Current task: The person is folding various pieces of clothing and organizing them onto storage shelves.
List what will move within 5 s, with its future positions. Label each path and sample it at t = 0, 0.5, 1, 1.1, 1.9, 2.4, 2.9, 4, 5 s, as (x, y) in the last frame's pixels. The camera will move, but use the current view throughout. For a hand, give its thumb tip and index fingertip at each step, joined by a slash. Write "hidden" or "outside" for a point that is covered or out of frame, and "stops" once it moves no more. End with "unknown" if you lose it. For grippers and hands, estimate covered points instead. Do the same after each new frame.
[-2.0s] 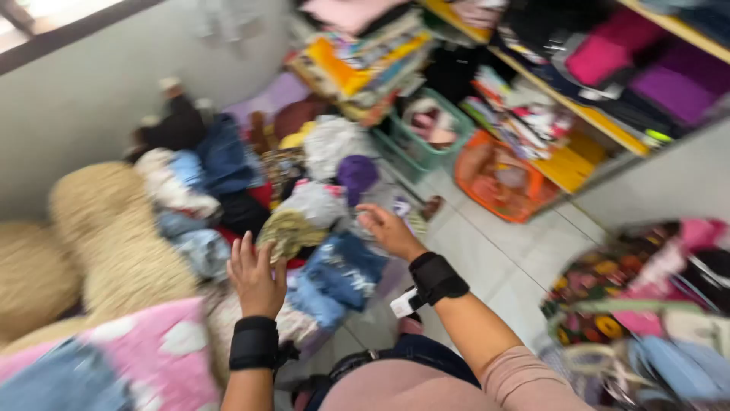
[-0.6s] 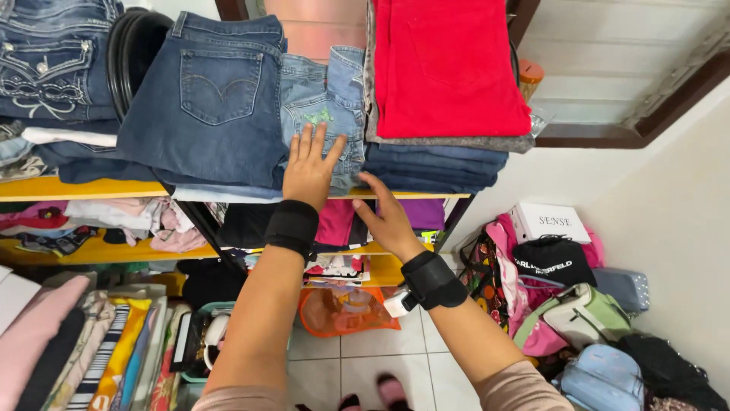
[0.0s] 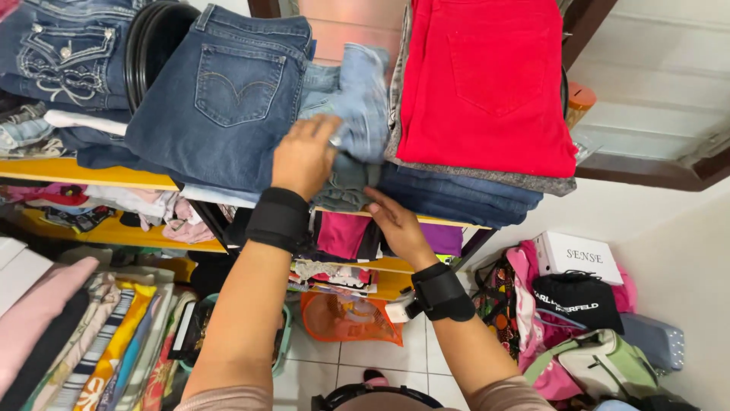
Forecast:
denim garment with green butterfly: (348, 108) (336, 134) (334, 279) (333, 292) outside hidden hidden hidden hidden
left hand: (330, 155)/(341, 126) (291, 191)/(294, 153) (285, 366)/(270, 310) (254, 366)/(252, 320) outside unknown
right hand: (372, 209)/(367, 192) (401, 202)/(355, 191) (373, 298)/(372, 264) (371, 309)/(363, 276) outside outside unknown

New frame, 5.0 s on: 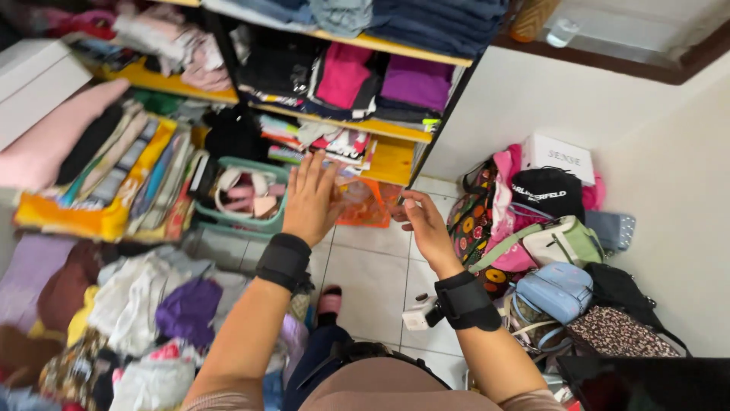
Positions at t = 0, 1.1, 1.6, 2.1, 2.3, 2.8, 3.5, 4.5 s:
pale blue jeans: (340, 15) outside outside (333, 39) (324, 79) (320, 179) (285, 309) outside
left hand: (342, 203)/(336, 162) (362, 11)/outside outside (307, 84)/(325, 45) (305, 138)/(311, 88) (287, 176)/(292, 169) (231, 364)/(186, 358) outside
right hand: (412, 201)/(403, 195) (401, 26)/(397, 22) (399, 26)/(388, 29) (379, 33)/(337, 38) (346, 88)/(336, 86) (354, 192)/(337, 170) (290, 305)/(280, 259) outside

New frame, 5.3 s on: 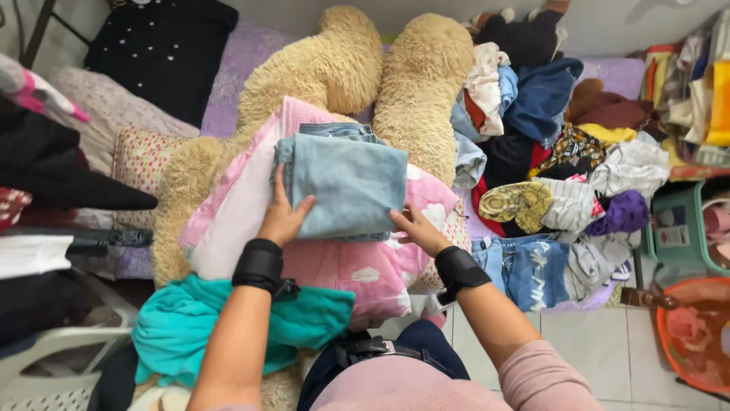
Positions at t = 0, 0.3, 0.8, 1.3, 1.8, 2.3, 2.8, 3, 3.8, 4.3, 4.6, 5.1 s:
pale blue jeans: (344, 186) (346, 175) (345, 188) (336, 225) (341, 233) (344, 218) (346, 230) (347, 243) (359, 293) (353, 307) (368, 244) (360, 210)
left hand: (312, 198)/(279, 162) (300, 185)/(276, 152) (286, 224)/(284, 210) (282, 277)/(296, 262) (303, 235)/(291, 227) (294, 233)/(293, 222) (311, 274)/(316, 241) (319, 320)/(326, 302) outside/(338, 385) (320, 399)/(327, 379) (320, 222)/(311, 213) (326, 213)/(301, 163)
right hand: (394, 211)/(396, 205) (398, 194)/(404, 187) (396, 209)/(404, 180) (400, 274)/(393, 250) (382, 228)/(397, 200) (402, 208)/(397, 190) (422, 264)/(417, 261) (430, 239)/(400, 234) (424, 394)/(412, 359) (432, 395)/(428, 373) (435, 220)/(435, 200) (399, 196)/(389, 183)

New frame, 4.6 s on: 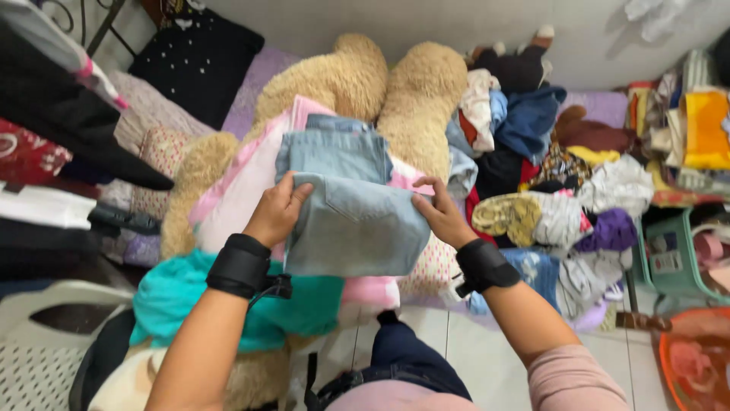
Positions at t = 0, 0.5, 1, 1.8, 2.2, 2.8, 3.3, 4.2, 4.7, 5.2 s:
pale blue jeans: (351, 217) (347, 196) (343, 168) (335, 190) (331, 206) (425, 273) outside outside hidden hidden
left hand: (308, 186)/(301, 181) (316, 188)/(298, 144) (347, 208)/(346, 169) (316, 213)/(274, 209) (296, 221)/(290, 220) (389, 280)/(383, 237) (708, 402)/outside outside outside outside
right hand: (414, 203)/(415, 188) (385, 186)/(378, 177) (351, 184)/(344, 149) (382, 196)/(393, 190) (370, 215)/(377, 211) (457, 310)/(466, 281) outside outside unknown

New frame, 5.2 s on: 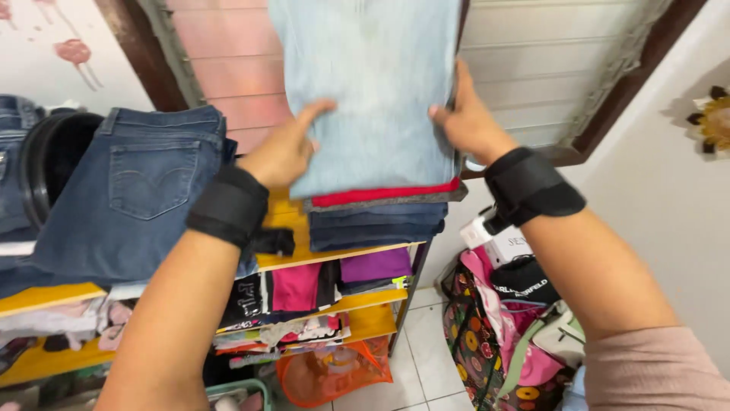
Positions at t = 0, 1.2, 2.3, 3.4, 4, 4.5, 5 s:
pale blue jeans: (371, 97) (365, 106) (366, 133) (385, 138) (385, 138) (385, 138) hidden
left hand: (316, 145)/(332, 106) (303, 95)/(305, 41) (350, 102)/(337, 49) (62, 281)/(27, 283) (118, 301)/(84, 289) (139, 360)/(143, 323) outside
right hand: (433, 98)/(449, 45) (428, 83)/outside (401, 125)/(397, 53) (271, 282)/(262, 228) (198, 281)/(219, 240) (229, 294)/(232, 247) outside

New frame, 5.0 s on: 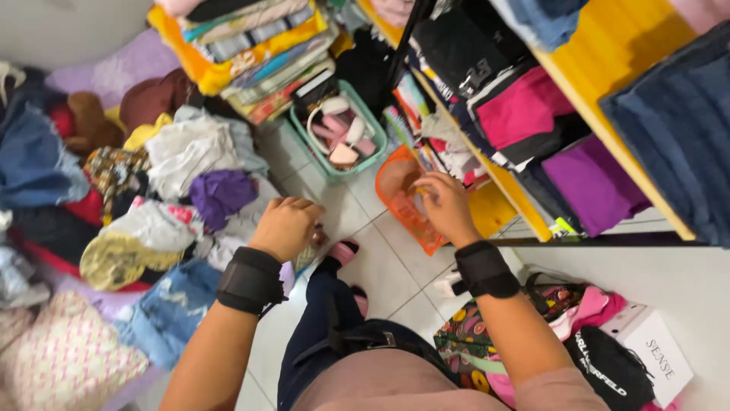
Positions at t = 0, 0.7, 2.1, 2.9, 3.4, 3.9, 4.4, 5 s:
dark blue ripped denim shorts: (182, 299) (182, 299) (207, 309) (133, 396) outside outside outside outside
left hand: (311, 228)/(321, 213) outside (118, 360)/(119, 348) outside outside outside outside outside
right hand: (427, 194)/(420, 183) (231, 297)/(226, 291) (186, 285)/(205, 274) outside outside/(194, 396) outside outside outside

